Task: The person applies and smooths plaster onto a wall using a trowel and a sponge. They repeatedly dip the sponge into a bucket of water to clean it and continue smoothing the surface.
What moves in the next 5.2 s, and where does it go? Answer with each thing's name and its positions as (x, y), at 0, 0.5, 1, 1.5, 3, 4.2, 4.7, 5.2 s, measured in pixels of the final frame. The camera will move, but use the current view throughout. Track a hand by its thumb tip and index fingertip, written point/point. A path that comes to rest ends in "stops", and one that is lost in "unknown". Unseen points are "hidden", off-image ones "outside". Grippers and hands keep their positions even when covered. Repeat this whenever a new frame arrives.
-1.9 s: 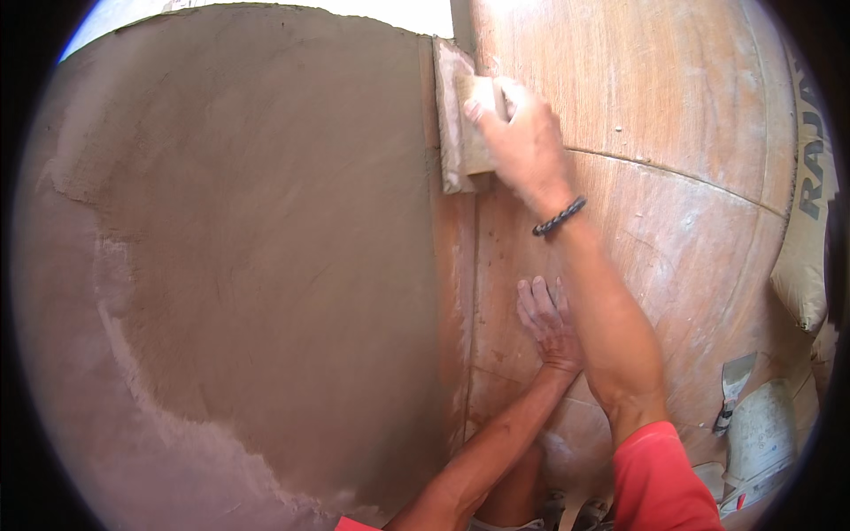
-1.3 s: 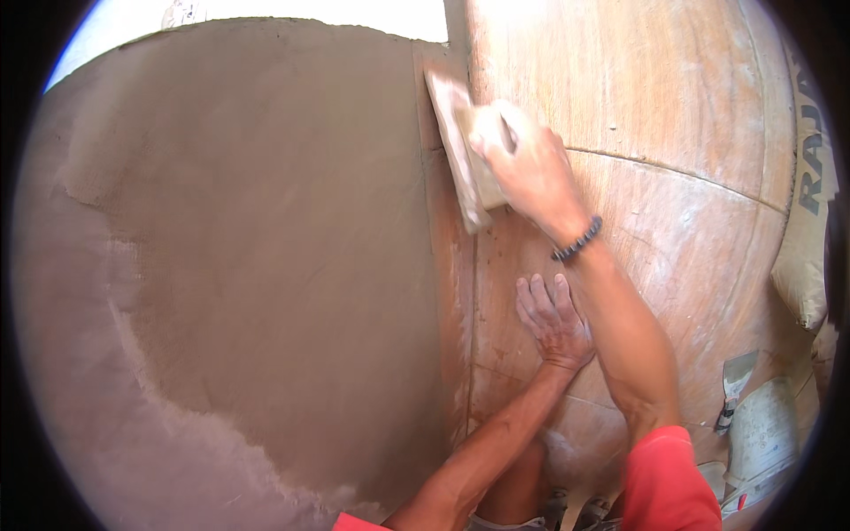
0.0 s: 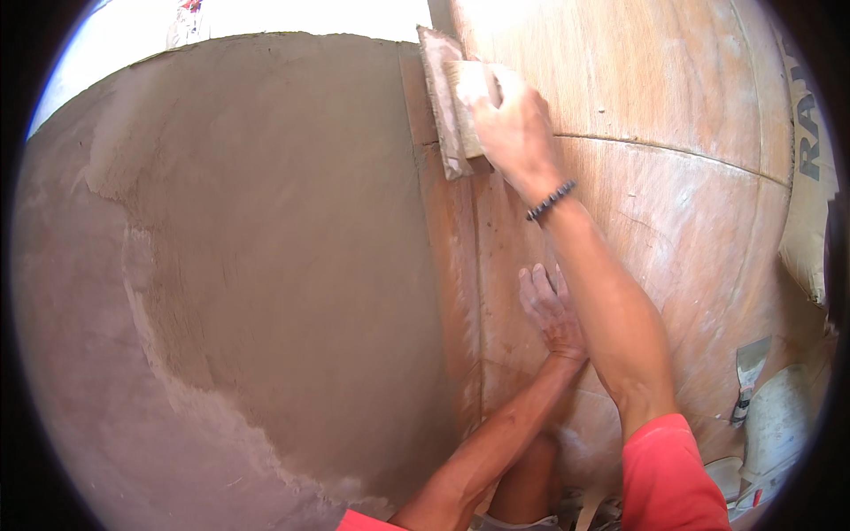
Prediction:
plastering trowel with wooden handle: (449, 104) (455, 107) (470, 84) (448, 108) (341, 274) (451, 188) (288, 392) (349, 270)
right hand: (473, 92)/(480, 87) (478, 102)/(486, 102) (489, 80)/(492, 83) (464, 87)/(473, 86) (377, 269)/(390, 219) (472, 194)/(480, 159) (340, 427)/(329, 376) (371, 303)/(382, 261)

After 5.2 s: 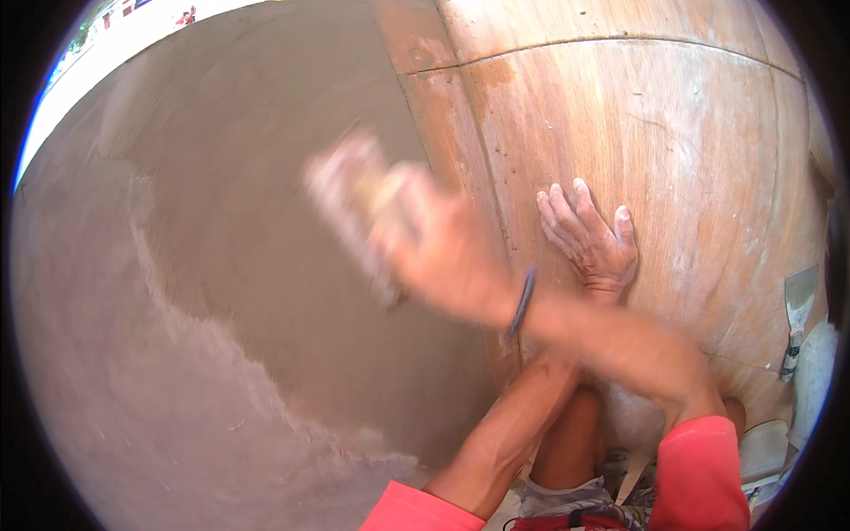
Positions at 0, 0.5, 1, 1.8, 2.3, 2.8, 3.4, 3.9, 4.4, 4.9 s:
plastering trowel with wooden handle: (361, 206) (506, 75) (436, 58) (430, 58) (462, 55) (424, 52) (495, 175) (436, 50) (475, 192) (469, 139)
left hand: (621, 210)/(573, 181) (627, 221)/(574, 192) (620, 226)/(564, 194) (621, 227)/(567, 199) (630, 226)/(576, 194) (627, 226)/(577, 196) (624, 232)/(574, 203) (632, 221)/(582, 191) (625, 217)/(572, 191) (629, 218)/(575, 191)
right hand: (386, 235)/(396, 194) (545, 54)/(511, 33) (453, 20)/(419, 22) (442, 22)/(421, 32) (464, 49)/(461, 23) (421, 26)/(410, 15) (519, 164)/(493, 155) (431, 28)/(423, 3) (493, 158)/(476, 146) (483, 113)/(466, 114)

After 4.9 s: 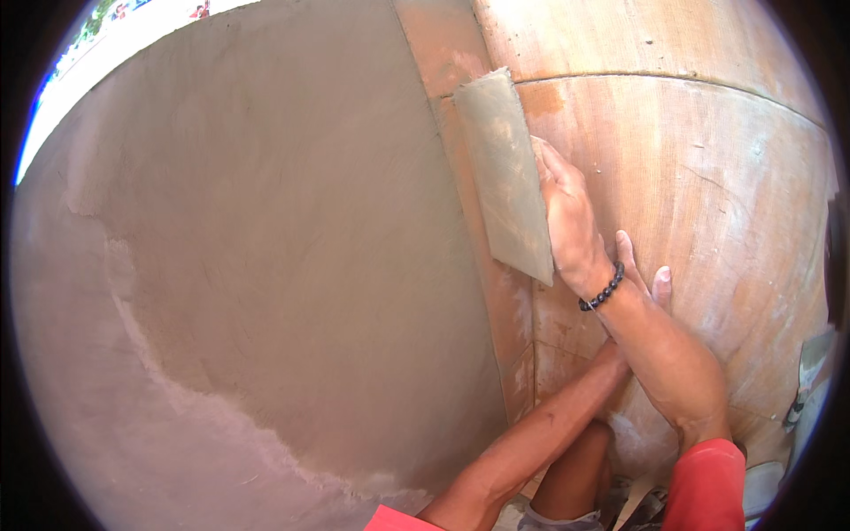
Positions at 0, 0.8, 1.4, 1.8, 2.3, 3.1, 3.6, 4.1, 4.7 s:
plastering trowel with wooden handle: (506, 175) (522, 234) (412, 132) (403, 126) (342, 367) (471, 64) (504, 200) (315, 224) (299, 311)
right hand: (524, 148)/(503, 144) (536, 217)/(523, 183) (424, 96)/(441, 82) (418, 150)/(436, 105) (418, 359)/(419, 276) (491, 29)/(459, 24) (518, 169)/(505, 142) (361, 270)/(367, 205) (357, 357)/(338, 297)

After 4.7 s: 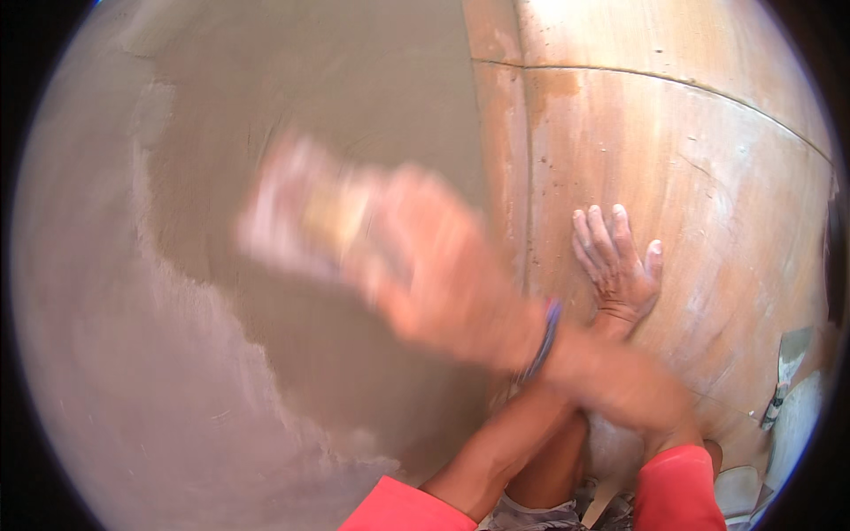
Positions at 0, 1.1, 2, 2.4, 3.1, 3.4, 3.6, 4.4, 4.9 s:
plastering trowel with wooden handle: (313, 215) (523, 161) (465, 203) (384, 396) (499, 282) (392, 419) (503, 308) (552, 323) (515, 274)
left hand: (646, 242)/(606, 207) (611, 340)/(586, 314) (610, 343)/(584, 314) (613, 342)/(589, 313) (610, 339)/(583, 310) (616, 341)/(588, 312) (610, 336)/(582, 307) (616, 333)/(588, 303) (607, 337)/(582, 299)
right hand: (364, 273)/(357, 206) (546, 139)/(510, 128) (474, 213)/(491, 171) (422, 394)/(422, 356) (504, 282)/(501, 247) (423, 417)/(431, 378) (505, 325)/(518, 284) (559, 328)/(547, 292) (537, 263)/(510, 237)

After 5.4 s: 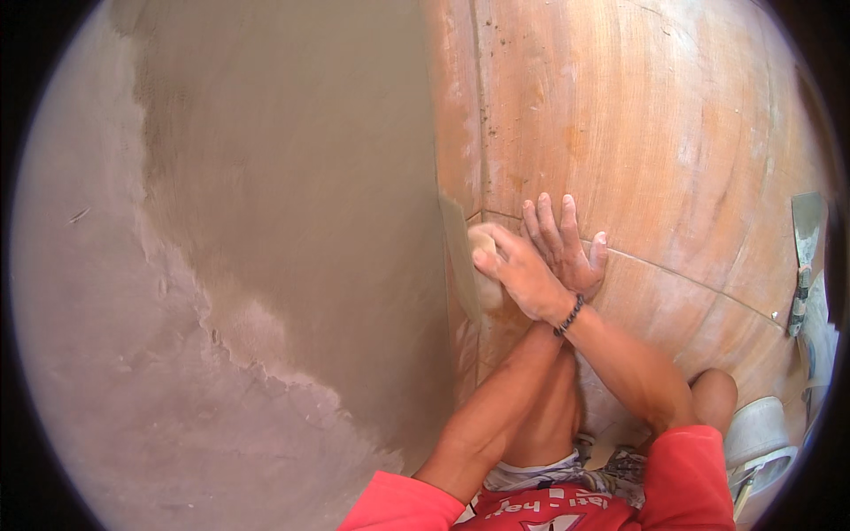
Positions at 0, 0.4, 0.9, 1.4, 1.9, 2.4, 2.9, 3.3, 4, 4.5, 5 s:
plastering trowel with wooden handle: (465, 263) (442, 153) (462, 155) (373, 392) (486, 251) (336, 423) (459, 304) (407, 434) (468, 242) (467, 257) (362, 437)
left hand: (602, 236)/(566, 200) (607, 239)/(570, 202) (602, 234)/(563, 195) (601, 232)/(567, 194) (544, 317)/(517, 292) (546, 319)/(517, 294) stops
right hand: (483, 242)/(474, 224) (451, 149)/(467, 132) (458, 166)/(467, 141) (398, 395)/(399, 333) (491, 250)/(487, 222) (366, 428)/(365, 395) (457, 310)/(466, 284) (412, 440)/(412, 400) (462, 240)/(469, 205) (452, 272)/(469, 224) (386, 428)/(379, 391)

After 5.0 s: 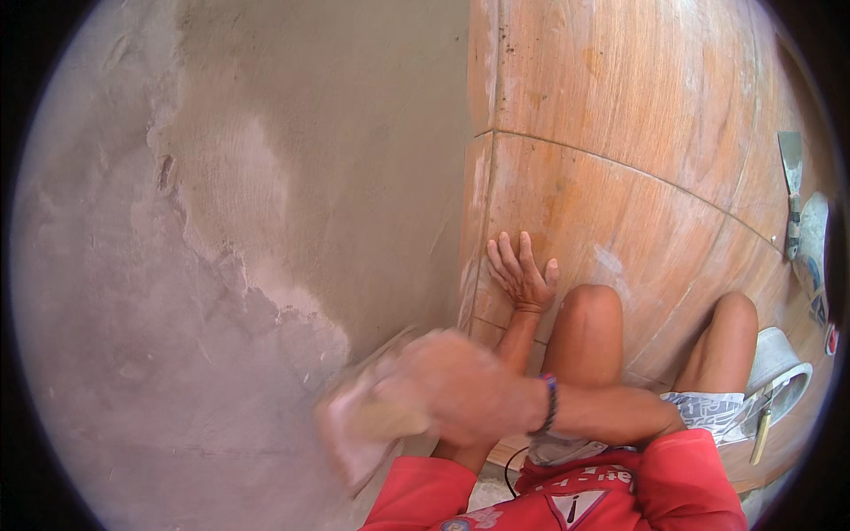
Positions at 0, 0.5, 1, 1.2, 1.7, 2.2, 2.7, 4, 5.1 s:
plastering trowel with wooden handle: (375, 409) (423, 234) (525, 177) (492, 135) (524, 241) (543, 74) (326, 92) (310, 283) (793, 282)
left hand: (553, 259)/(520, 233) (547, 259)/(514, 233) (551, 256)/(519, 231) (552, 258)/(520, 232) (549, 260)/(515, 240) (583, 183)/(553, 154) (589, 162)/(549, 129) (593, 160)/(551, 129) (555, 270)/(554, 269)
right hand: (404, 392)/(391, 340) (431, 266)/(438, 227) (530, 173)/(520, 146) (492, 124)/(490, 104) (532, 263)/(493, 218) (572, 61)/(521, 50) (377, 147)/(391, 79) (393, 230)/(380, 147) (797, 282)/(796, 243)

